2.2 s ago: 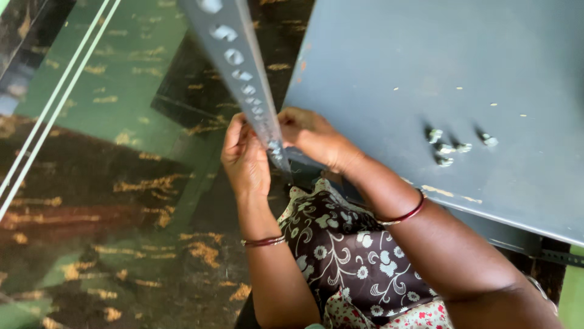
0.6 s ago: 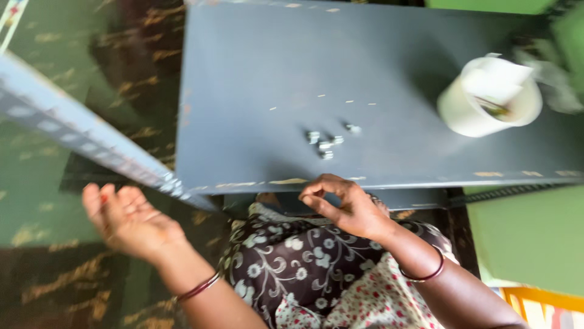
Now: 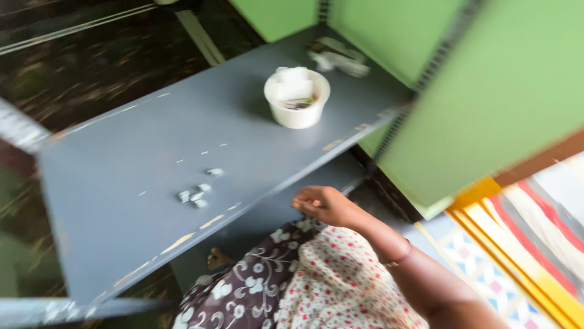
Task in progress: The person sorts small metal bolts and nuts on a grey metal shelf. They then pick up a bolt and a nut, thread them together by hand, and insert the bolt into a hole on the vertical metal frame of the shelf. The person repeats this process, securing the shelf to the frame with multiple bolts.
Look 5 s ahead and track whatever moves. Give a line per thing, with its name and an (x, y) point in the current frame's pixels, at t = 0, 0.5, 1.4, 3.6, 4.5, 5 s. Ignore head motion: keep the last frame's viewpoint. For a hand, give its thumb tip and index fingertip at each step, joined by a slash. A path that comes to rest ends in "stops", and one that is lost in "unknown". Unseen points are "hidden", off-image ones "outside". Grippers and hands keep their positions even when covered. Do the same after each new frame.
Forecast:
single small metal bolt: (215, 172) (215, 172) (215, 172) (215, 172) (233, 163) (242, 158)
left hand: (74, 289)/(36, 309) (99, 287)/(27, 326) (70, 277)/(54, 271) (150, 214)/(141, 201) (195, 187)/(202, 172) (235, 164)/(242, 153)
right hand: (297, 206)/(296, 203) (361, 167)/(354, 161) (416, 74)/(417, 75) unknown

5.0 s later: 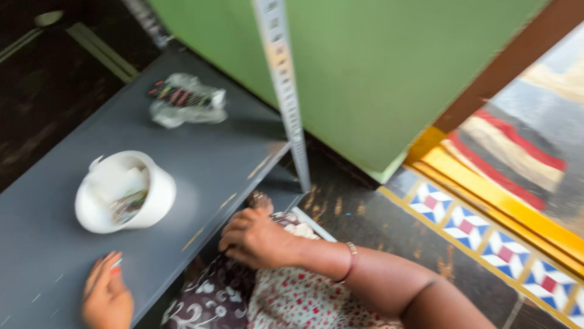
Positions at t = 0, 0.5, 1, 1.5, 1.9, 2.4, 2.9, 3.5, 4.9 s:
black remote control: (181, 95) (181, 95) (181, 95) (181, 95) (181, 95) (181, 95) (175, 105) (124, 99) (177, 265)
single small metal bolt: (117, 264) (108, 265) (97, 267) (162, 217) hidden hidden hidden hidden (178, 214)
right hand: (231, 256)/(225, 248) (211, 237)/(207, 229) (229, 245)/(223, 242) (238, 209)/(231, 194) (239, 217)/(237, 205) (219, 173)/(217, 169) (204, 112)/(210, 95) (172, 116)/(173, 86) (229, 269)/(223, 256)

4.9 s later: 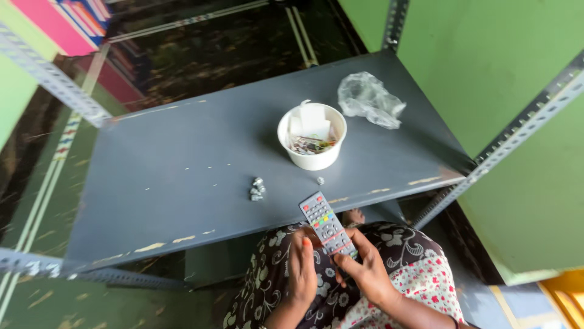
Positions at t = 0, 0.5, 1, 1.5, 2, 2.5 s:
black remote control: (328, 228) (316, 243) (318, 260) stops
left hand: (305, 243)/(314, 230) (317, 275)/(325, 264) (309, 265)/(314, 273) (306, 264)/(313, 271) (305, 265)/(309, 276) (311, 273)/(315, 273)
right hand: (336, 256)/(334, 242) (329, 269)/(323, 254) (336, 257)/(318, 262) (338, 258)/(317, 258) (335, 257)/(319, 266) (338, 258)/(318, 263)

